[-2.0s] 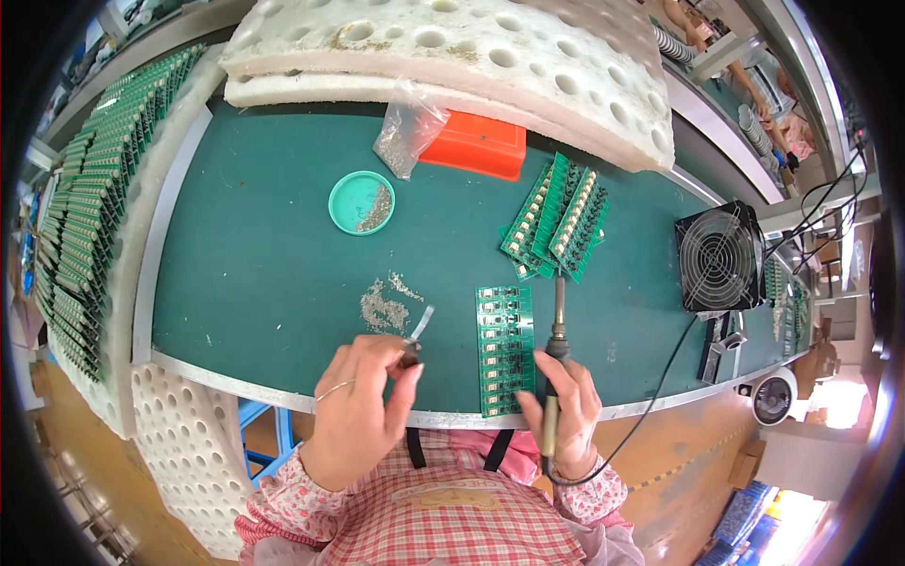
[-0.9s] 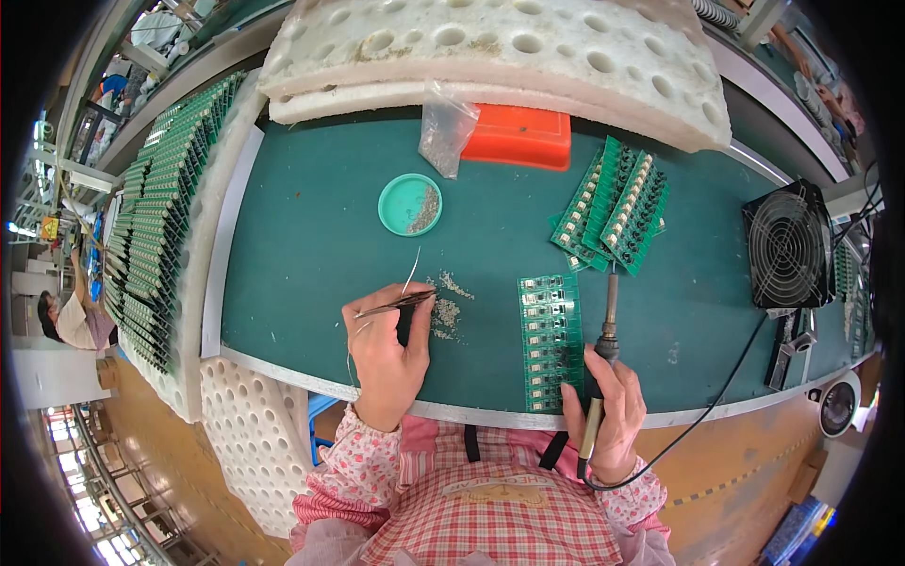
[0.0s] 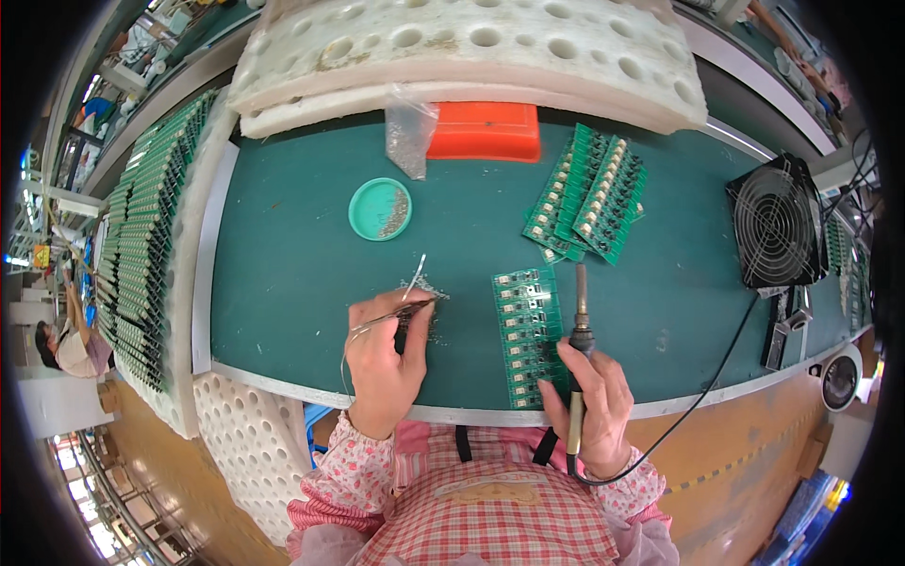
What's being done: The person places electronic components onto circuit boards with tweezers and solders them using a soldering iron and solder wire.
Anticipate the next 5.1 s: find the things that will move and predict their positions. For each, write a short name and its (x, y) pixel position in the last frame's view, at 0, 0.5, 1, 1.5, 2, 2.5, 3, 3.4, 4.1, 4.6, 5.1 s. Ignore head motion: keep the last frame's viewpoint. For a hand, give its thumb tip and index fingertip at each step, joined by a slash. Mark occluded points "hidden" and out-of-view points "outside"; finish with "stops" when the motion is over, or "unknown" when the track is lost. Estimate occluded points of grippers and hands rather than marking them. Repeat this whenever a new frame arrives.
soldering iron: (581, 350) (571, 347) (588, 348) (604, 360) (590, 333) (592, 339) (576, 349) (569, 358) (589, 371) (564, 326) (599, 282)
metal tweezers: (403, 310) (462, 308) (468, 315) (470, 314) (470, 316) (472, 316) (472, 316) (474, 314) (471, 314) (379, 310) (396, 308)
solder wire: (373, 321) (427, 316) (431, 321) (431, 320) (430, 321) (429, 323) (430, 321) (431, 321) (428, 320) (359, 318) (371, 320)
left hand: (418, 307)/(420, 301) (485, 311)/(485, 302) (488, 312)/(493, 299) (488, 312)/(493, 299) (487, 314)/(493, 299) (488, 314)/(493, 302) (487, 312)/(491, 305) (489, 312)/(492, 304) (488, 313)/(491, 302) (414, 311)/(410, 300) (427, 306)/(423, 295)
right hand: (545, 381)/(563, 345) (544, 381)/(557, 342) (559, 377)/(574, 344) (582, 382)/(595, 360) (590, 349)/(597, 331) (609, 347)/(601, 332) (568, 344)/(571, 340) (552, 358)/(559, 352) (571, 383)/(583, 367) (536, 374)/(542, 330) (579, 318)/(576, 275)

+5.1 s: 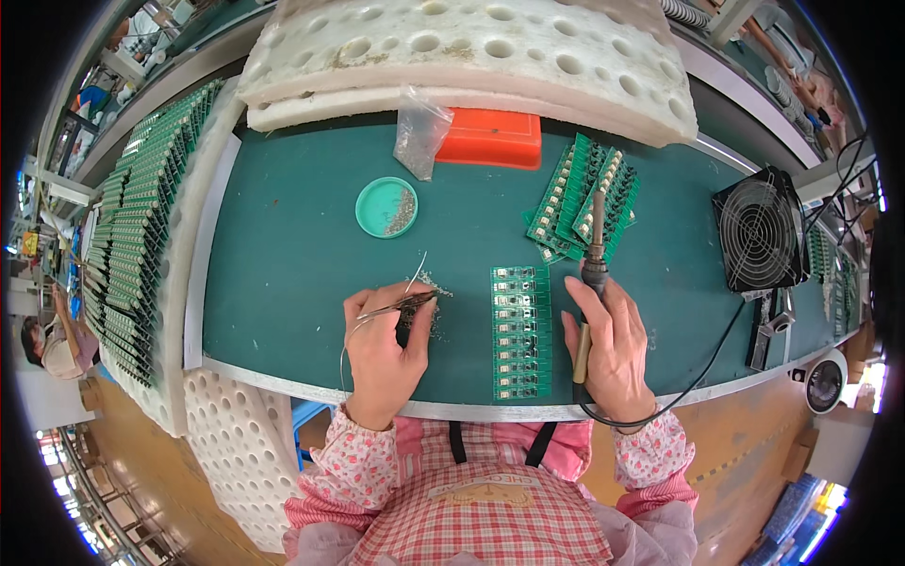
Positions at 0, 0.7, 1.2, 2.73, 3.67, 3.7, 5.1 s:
soldering iron: (593, 282) (599, 263) (632, 279) (608, 348) (575, 346) (573, 344) (599, 341)
metal tweezers: (397, 306) (403, 307) (400, 303) (412, 314) (445, 317) (450, 315) (461, 321)
solder wire: (372, 317) (378, 317) (373, 315) (383, 324) (413, 325) (417, 322) (425, 326)
stack of green circuit boards: (584, 200) (613, 210) (631, 235) (634, 272) stops
left hand: (427, 305)/(424, 294) (426, 306)/(426, 296) (425, 303)/(426, 291) (433, 309)/(433, 302) (463, 317)/(463, 311) (470, 317)/(469, 312) (481, 320)/(486, 303)
right hand: (573, 316)/(572, 275) (595, 293)/(568, 264) (616, 310)/(610, 281) (557, 375)/(590, 344) (532, 381)/(564, 339) (528, 381)/(558, 338) (555, 370)/(589, 333)

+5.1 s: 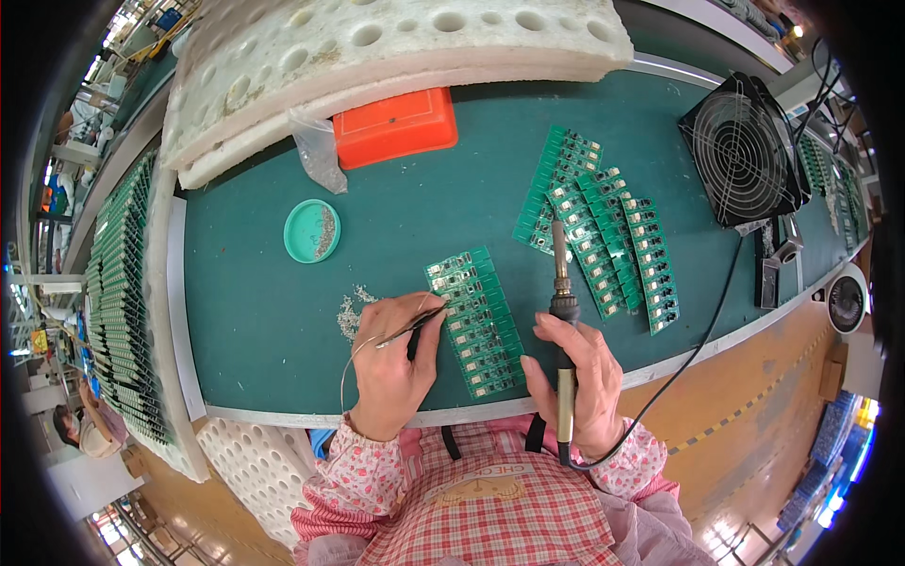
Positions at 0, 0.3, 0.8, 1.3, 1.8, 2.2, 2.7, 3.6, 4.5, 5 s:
soldering iron: (566, 320) (566, 323) (547, 326) (537, 329) (542, 340) (531, 342) (523, 352) (541, 335) (535, 345) (529, 348)
right hand: (526, 357)/(547, 316) (532, 350)/(552, 330) (548, 339)/(556, 317) (534, 345)/(540, 325) (542, 341)/(541, 329) (520, 343)/(523, 332) (507, 358)/(515, 345) (538, 338)/(539, 330) (536, 348)/(539, 333) (523, 350)/(530, 339)

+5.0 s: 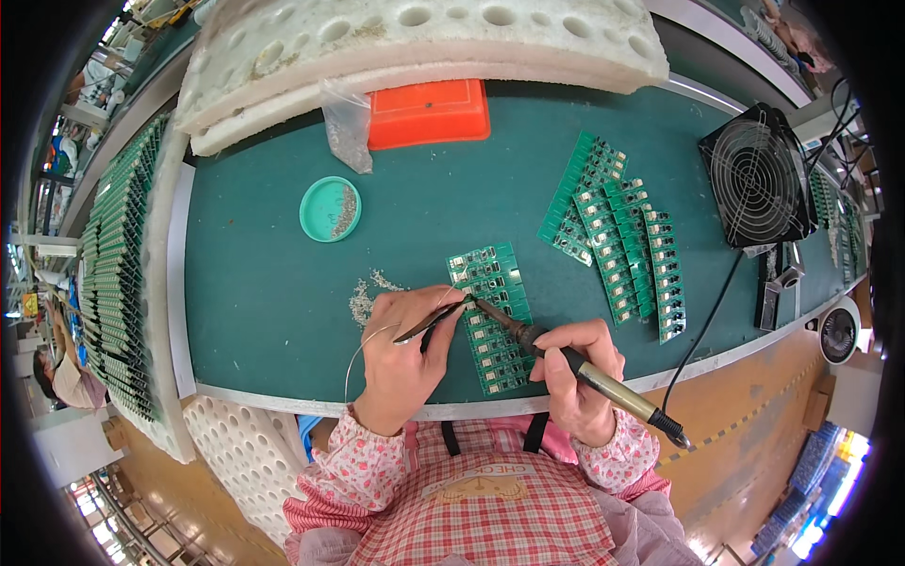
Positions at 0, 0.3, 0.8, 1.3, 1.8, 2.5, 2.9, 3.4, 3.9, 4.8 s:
metal tweezers: (430, 321) (430, 322) (429, 323) (429, 322) (406, 321) (421, 315) (422, 318) (422, 321) (420, 324) (426, 328)
left hand: (448, 310)/(456, 295) (449, 312)/(455, 294) (448, 313)/(454, 295) (452, 313)/(454, 294) (433, 316)/(436, 299) (446, 311)/(449, 293) stops

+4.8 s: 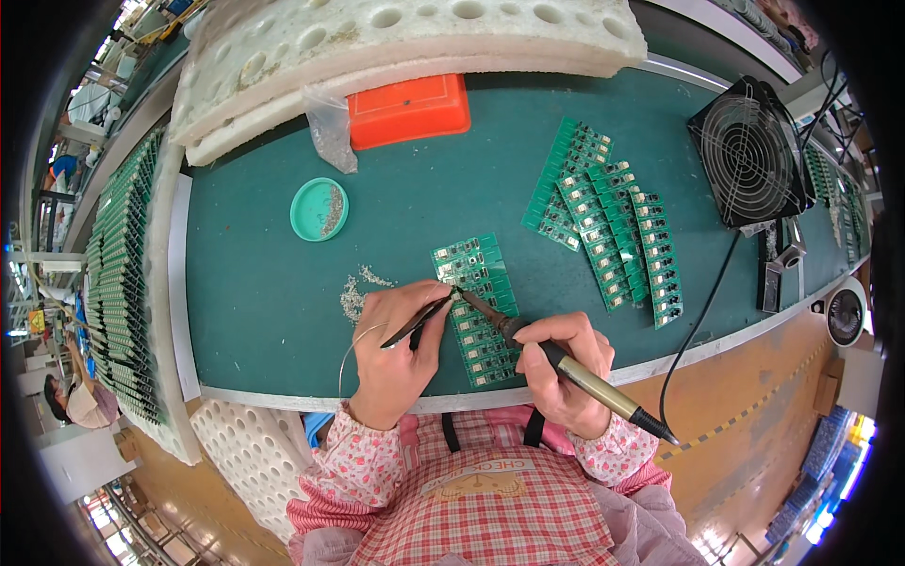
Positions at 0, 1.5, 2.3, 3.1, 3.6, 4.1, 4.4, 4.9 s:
soldering iron: (530, 338) (575, 351) (577, 347) (588, 368) (651, 336) (650, 350) stops
metal tweezers: (416, 321) (405, 294) (439, 321) (384, 336) (516, 250) (507, 252) stops
solder wire: (379, 325) (370, 305) (402, 331) (358, 347) (475, 253) stops
left hand: (440, 308)/(442, 287) (423, 295)/(422, 279) (464, 320)/(469, 304) (410, 331)/(409, 319) (536, 265)/(539, 250) stops
right hand: (516, 345)/(525, 332) (574, 363)/(576, 350) (597, 353)/(583, 341) (596, 376)/(592, 362) (653, 353)/(653, 335) (646, 368)/(649, 349) stops

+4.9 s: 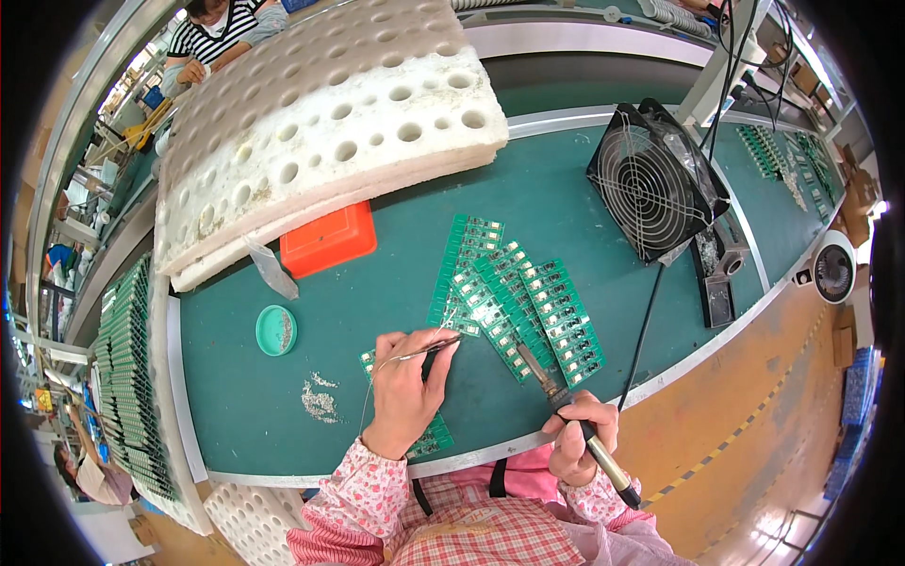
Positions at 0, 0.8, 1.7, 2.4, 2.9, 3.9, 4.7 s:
soldering iron: (567, 406) (513, 417) (467, 387) (484, 403) (463, 395) (451, 410) (455, 417)
metal tweezers: (428, 348) (336, 403) (363, 402) stops
solder wire: (399, 355) (316, 413) (332, 411) stops
green circuit board panel: (417, 417) (417, 417) (409, 392) stops
left hand: (452, 348)/(453, 338) (356, 397)/(353, 389) (379, 393)/(370, 383) stops
right hand: (569, 426)/(567, 408) (503, 430)/(508, 418) (452, 423)/(450, 389) (466, 420)/(469, 404) (471, 407)/(470, 389) (446, 410)/(451, 401) (440, 418)/(447, 409)

